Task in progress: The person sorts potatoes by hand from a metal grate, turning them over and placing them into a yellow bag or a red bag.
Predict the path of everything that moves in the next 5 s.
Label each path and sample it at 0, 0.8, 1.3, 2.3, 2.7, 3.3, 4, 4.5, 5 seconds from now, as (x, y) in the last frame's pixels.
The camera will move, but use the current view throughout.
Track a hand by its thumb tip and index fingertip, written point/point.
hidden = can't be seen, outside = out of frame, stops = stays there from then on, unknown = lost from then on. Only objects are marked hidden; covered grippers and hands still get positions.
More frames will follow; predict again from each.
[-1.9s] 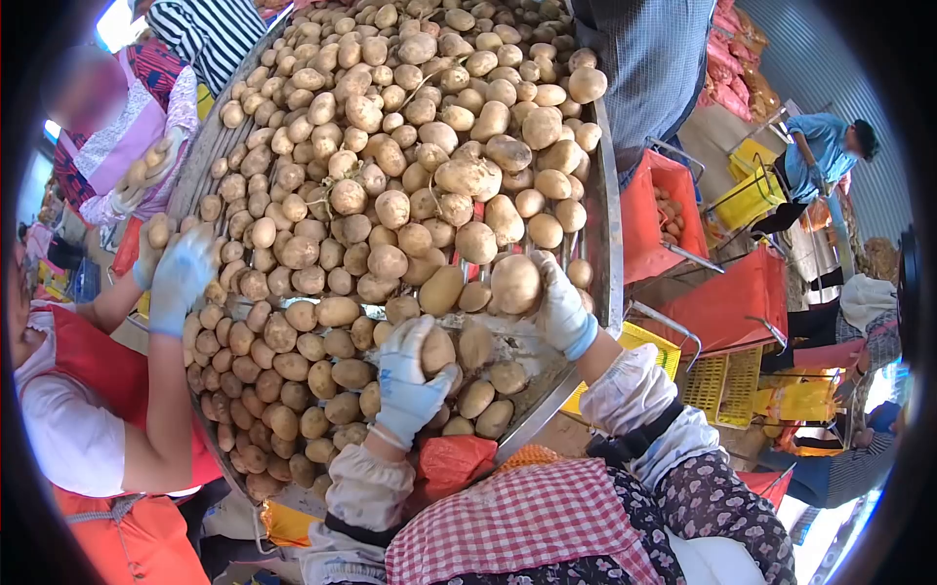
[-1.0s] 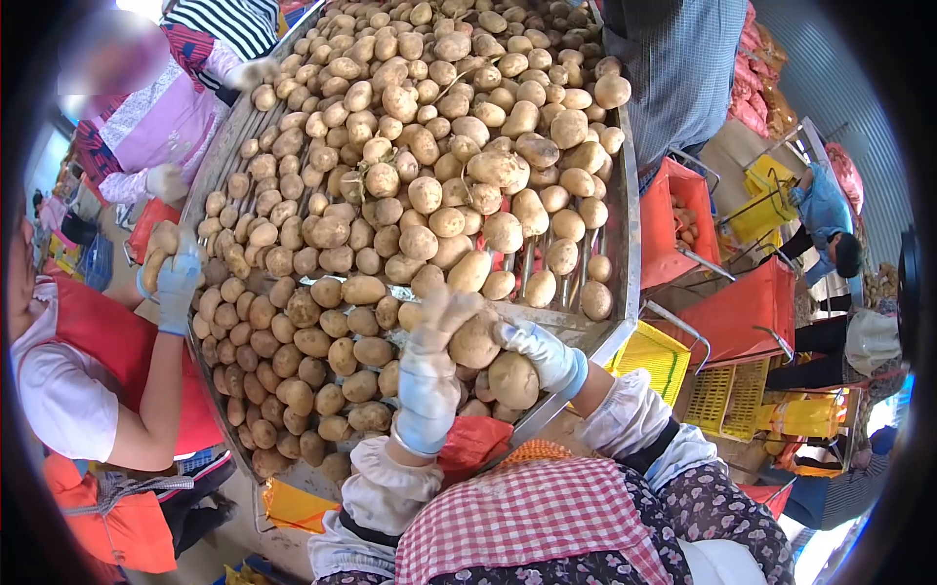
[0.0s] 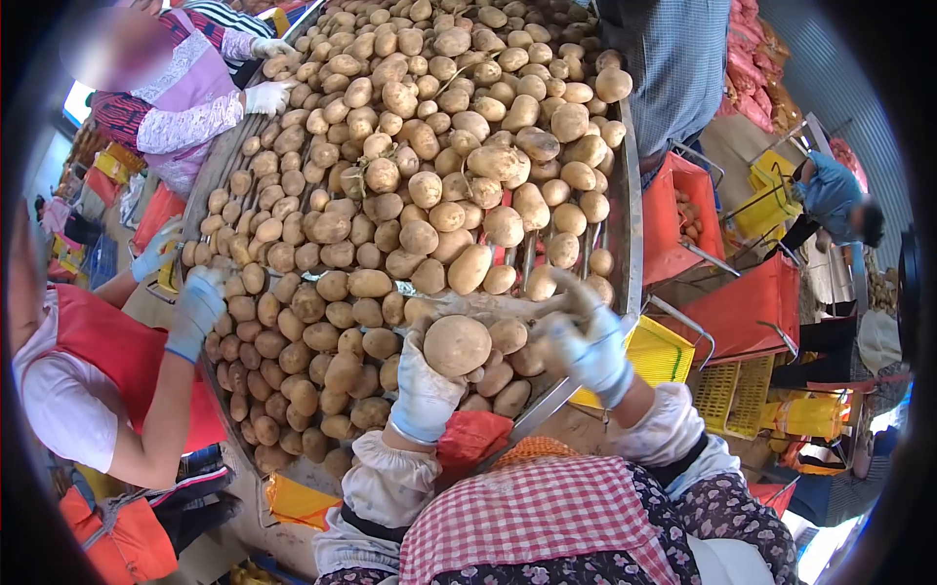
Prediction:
large round potato: (457, 345) (661, 337) hidden hidden hidden hidden hidden hidden hidden
long pale potato: (468, 269) (468, 269) (468, 269) (490, 306) (558, 306) hidden hidden hidden hidden
oval potato: (507, 335) (507, 335) (507, 333) (495, 387) (517, 318) hidden hidden hidden hidden
round potato: (502, 225) (502, 225) (502, 225) (502, 225) (502, 225) (502, 225) (514, 258) (540, 280) (529, 287)
smooth oval potato: hidden hidden hidden hidden hidden hidden (442, 310) (481, 317) (478, 318)
left hand: (475, 356)/(443, 311) (417, 365)/(405, 331) (517, 345)/(503, 307) (493, 344)/(507, 350) (460, 305)/(469, 269) (464, 257)/(450, 224) (411, 286)/(442, 275) (430, 280)/(480, 273) (495, 333)/(462, 270)
right hand: (548, 322)/(549, 277) (671, 317)/(652, 312) (499, 283)/(486, 242) (492, 319)/(493, 285) (590, 287)/(545, 279) (667, 303)/(680, 279) (542, 232)/(478, 254) (575, 266)/(513, 269) (565, 268)/(508, 279)

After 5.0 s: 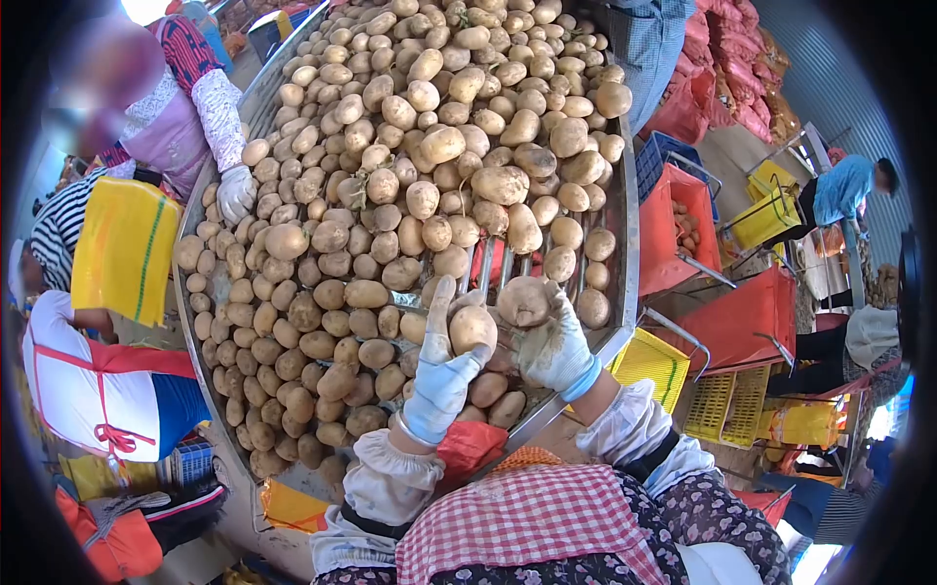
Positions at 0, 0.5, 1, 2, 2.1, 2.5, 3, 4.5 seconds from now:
round potato: (524, 301) (528, 310) (632, 308) hidden hidden hidden hidden hidden
smooth oval potato: (473, 332) (454, 340) (615, 352) hidden hidden hidden hidden hidden
left hand: (489, 347)/(458, 285) (417, 312)/(461, 303) (500, 332)/(509, 312) (340, 422)/(288, 407) (339, 415)/(288, 398) (304, 480)/(297, 464) (319, 495)/(305, 466) (320, 484)/(301, 461)
right hand: (560, 283)/(504, 293) (567, 289)/(507, 296) (666, 298)/(612, 294) (601, 263)/(589, 255) (529, 304)/(526, 286) (371, 431)/(368, 410) (364, 457)/(356, 421) (404, 390)/(402, 363)

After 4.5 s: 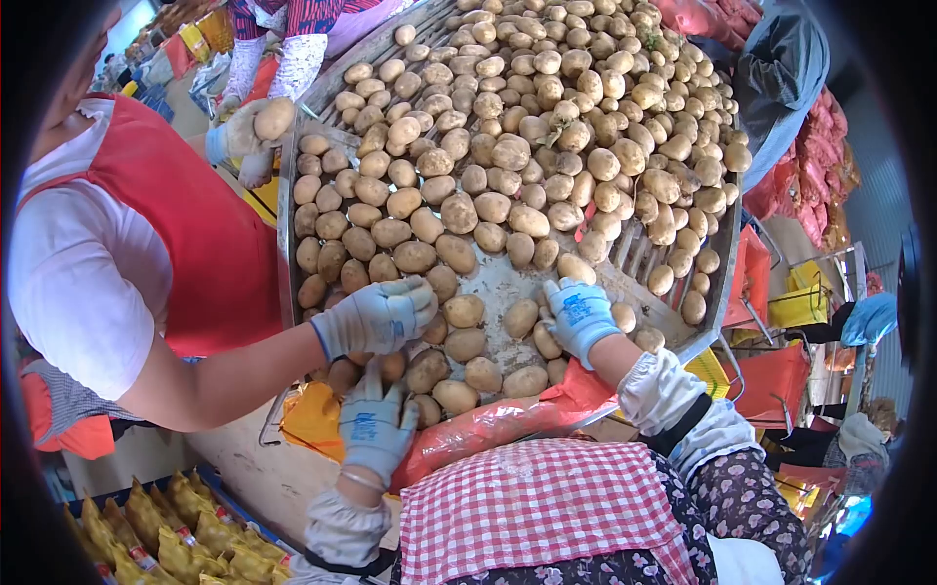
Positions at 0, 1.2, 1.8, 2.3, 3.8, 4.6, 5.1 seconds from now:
handful of small potatoes: hidden hidden (543, 263) (582, 279) (773, 300) hidden hidden
left hand: (417, 397)/(401, 364) (440, 303)/(426, 265) (427, 277)/(411, 245) (509, 255)/(506, 223) (530, 321)/(520, 282) (516, 314)/(506, 273) (364, 361)/(331, 340)
right hand: (547, 317)/(552, 292) (471, 288)/(475, 261) (572, 229)/(519, 239) (613, 250)/(572, 243) (789, 301)/(783, 292) (764, 253)/(757, 249) (602, 269)/(608, 235)

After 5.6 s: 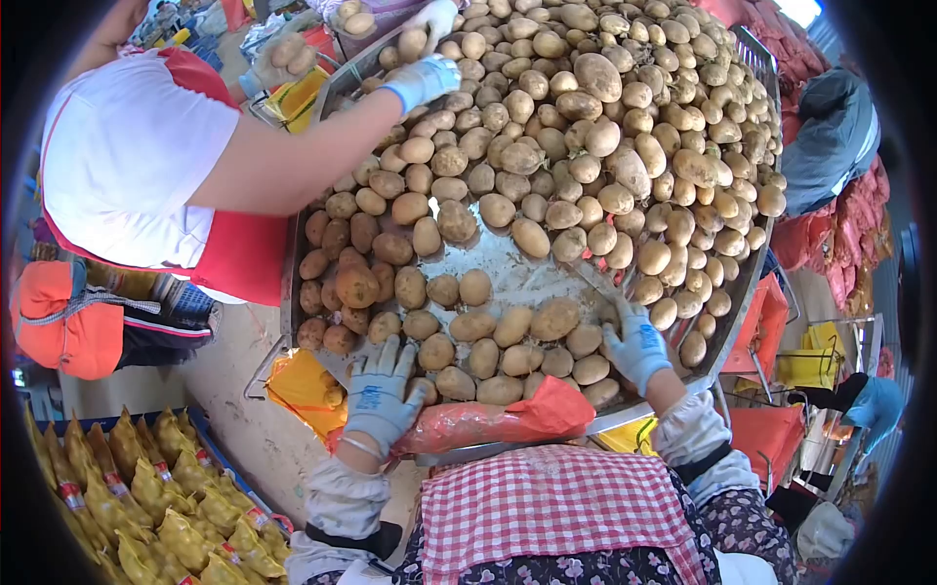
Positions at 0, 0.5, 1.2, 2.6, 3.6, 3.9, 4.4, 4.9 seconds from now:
large rough potato: (555, 319) (555, 319) (555, 319) (540, 276) (497, 331) (503, 331) (494, 313) (503, 327)
left hand: (422, 390)/(408, 347) (390, 297)/(356, 258) (370, 309)/(364, 308) (454, 294)/(452, 248) (471, 317)/(509, 295) (484, 307)/(500, 287) (466, 292)/(507, 298) (469, 296)/(515, 314)
right hand: (605, 329)/(616, 297) (604, 316)/(603, 294) (520, 355)/(531, 340) (572, 247)/(523, 267) (514, 288)/(502, 300) (523, 285)/(511, 283) (635, 261)/(602, 255) (570, 279)/(552, 282)

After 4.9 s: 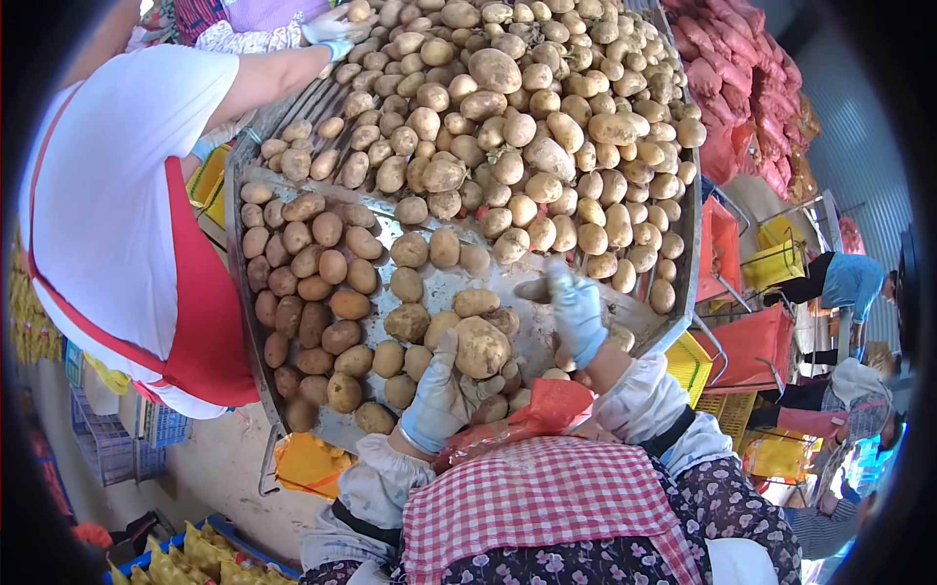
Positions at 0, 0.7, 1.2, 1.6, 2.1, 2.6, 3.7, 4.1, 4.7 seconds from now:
large rough potato: (480, 347) (505, 361) (514, 375) (548, 372) (697, 330) hidden hidden hidden hidden
left hand: (439, 331)/(487, 331) (466, 336)/(521, 345) (466, 356)/(534, 371) (511, 359)/(559, 366) (478, 383)/(471, 366) (328, 410)/(312, 392) (400, 437)/(374, 406) (387, 413)/(362, 381) (412, 425)/(384, 384)
right hand: (528, 281)/(512, 289) (502, 322)/(488, 328) (531, 303)/(497, 305) (540, 343)/(526, 332) (707, 300)/(690, 300) (618, 305)/(606, 288) (483, 391)/(469, 356) (444, 367)/(431, 345) (505, 361)/(487, 329)

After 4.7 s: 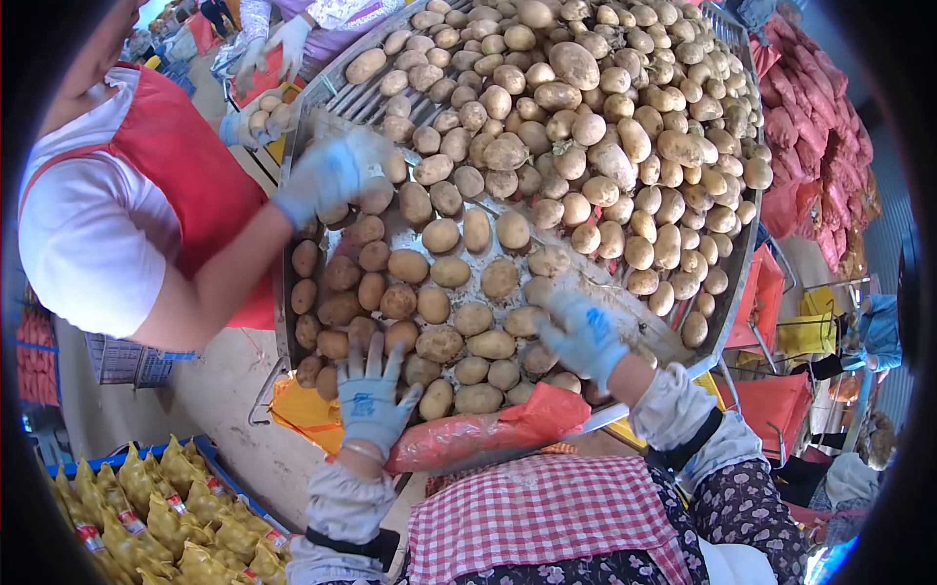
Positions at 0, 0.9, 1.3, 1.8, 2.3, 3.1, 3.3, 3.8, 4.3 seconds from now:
handful of three potatoes: hidden hidden hidden hidden hidden (479, 356) (519, 355) (578, 345) (634, 337)
left hand: (416, 391)/(399, 343) (518, 390)/(510, 365) (509, 444)/(514, 422) (564, 414)/(559, 405) (473, 432)/(472, 411) (332, 362)/(367, 347) (427, 352)/(444, 319) (451, 402)/(458, 366) (501, 382)/(508, 355)
right hand: (524, 349)/(514, 313) (585, 349)/(587, 335) (612, 386)/(632, 350) (520, 313)/(548, 256) (447, 362)/(446, 352) (475, 360)/(470, 343) (546, 315)/(493, 325) (629, 309)/(560, 307) (678, 322)/(627, 306)

